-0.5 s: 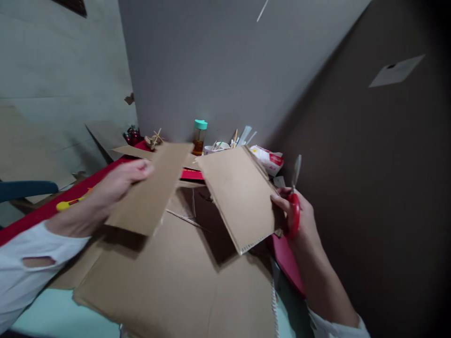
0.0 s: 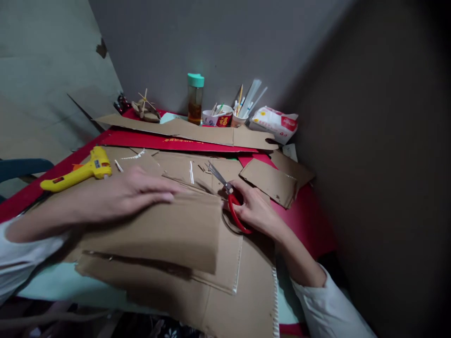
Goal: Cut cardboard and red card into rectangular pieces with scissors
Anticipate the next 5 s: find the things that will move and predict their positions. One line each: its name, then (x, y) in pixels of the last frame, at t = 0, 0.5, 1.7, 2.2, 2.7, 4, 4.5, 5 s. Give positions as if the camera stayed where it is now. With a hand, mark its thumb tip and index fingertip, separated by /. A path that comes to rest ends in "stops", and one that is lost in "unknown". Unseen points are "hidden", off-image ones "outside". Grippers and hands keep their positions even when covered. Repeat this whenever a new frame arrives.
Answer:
red-handled scissors: (231, 194) (232, 192) (237, 203) (239, 203) (235, 197) (250, 185) (248, 186) (252, 190)
narrow red-faced card rectangle: (161, 231) (186, 251) (189, 233) (188, 230) (183, 227) (187, 231) (187, 231) (176, 229)
wide brown cardboard rectangle: (224, 246) (195, 199) stops
left hand: (163, 183)/(168, 166) (191, 272)/(212, 246) (203, 267)/(210, 228) (201, 264)/(210, 227) (196, 261)/(205, 230) (186, 249)/(208, 230) (191, 262)/(209, 229) (182, 247)/(204, 224)
right hand: (222, 202)/(226, 198) (228, 200)/(226, 193) (224, 206)/(221, 197) (224, 207)/(221, 195) (223, 207)/(219, 191) (259, 196)/(255, 175) (245, 190)/(247, 179) (206, 266)/(202, 220)

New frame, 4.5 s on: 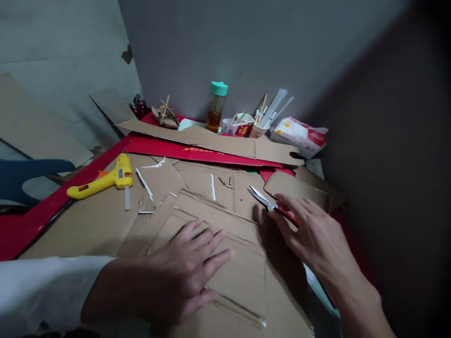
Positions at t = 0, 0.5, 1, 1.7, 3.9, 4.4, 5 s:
narrow red-faced card rectangle: (211, 263) (200, 255) (216, 225) (208, 253) (203, 244) (207, 247) (213, 250)
left hand: (215, 294)/(233, 256) (206, 275)/(229, 251) outside (220, 287)/(229, 251) (211, 282)/(221, 261) unknown
right hand: (272, 213)/(273, 200) (233, 303)/(227, 244) (250, 245)/(238, 225) (238, 257)/(228, 226) (232, 297)/(247, 311) unknown

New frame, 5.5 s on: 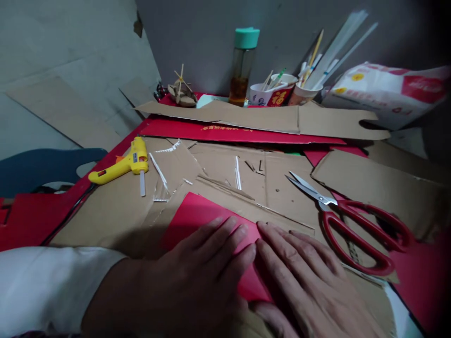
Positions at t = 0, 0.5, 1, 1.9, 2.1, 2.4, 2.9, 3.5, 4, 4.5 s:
left hand: (244, 295)/(254, 251) outside outside (237, 263)/(266, 251) (238, 262)/(265, 250) (240, 274)/(262, 246) (236, 274)/(268, 252) (241, 291)/(265, 256) (256, 298)/(269, 252) (256, 301)/(263, 254)
right hand: (255, 298)/(255, 244) (264, 301)/(255, 249) (257, 303)/(255, 245) outside/(308, 336) outside/(303, 330) outside/(301, 304) (274, 322)/(288, 254) (275, 319)/(284, 256) unknown

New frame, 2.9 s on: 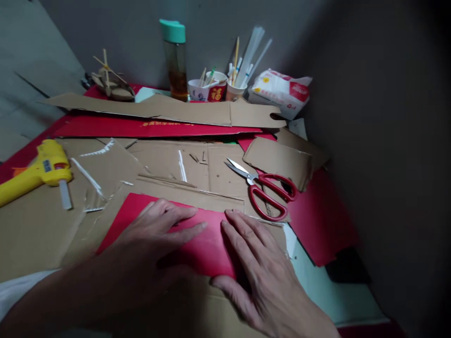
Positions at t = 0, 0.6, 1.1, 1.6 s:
left hand: (185, 255)/(208, 228) (190, 268)/(207, 232) (197, 267)/(207, 227) (197, 269)/(204, 231)

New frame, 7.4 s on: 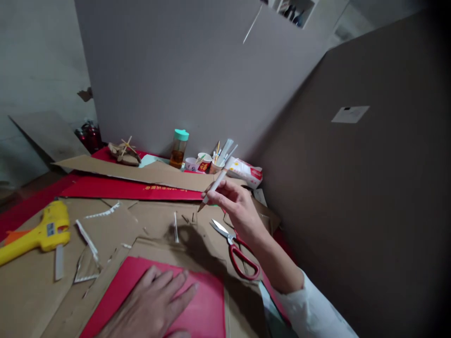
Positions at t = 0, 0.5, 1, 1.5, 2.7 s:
white pen: (215, 186) (198, 236) (167, 229) (160, 230) (166, 235)
right hand: (208, 189)/(206, 194) (192, 239)/(190, 239) (157, 237)/(156, 236) (145, 242)/(144, 241) (149, 250)/(144, 250)

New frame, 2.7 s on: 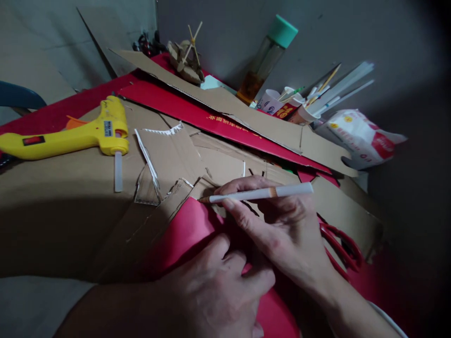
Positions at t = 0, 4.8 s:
white pen: (258, 193) outside
right hand: (225, 204)/(218, 200) outside

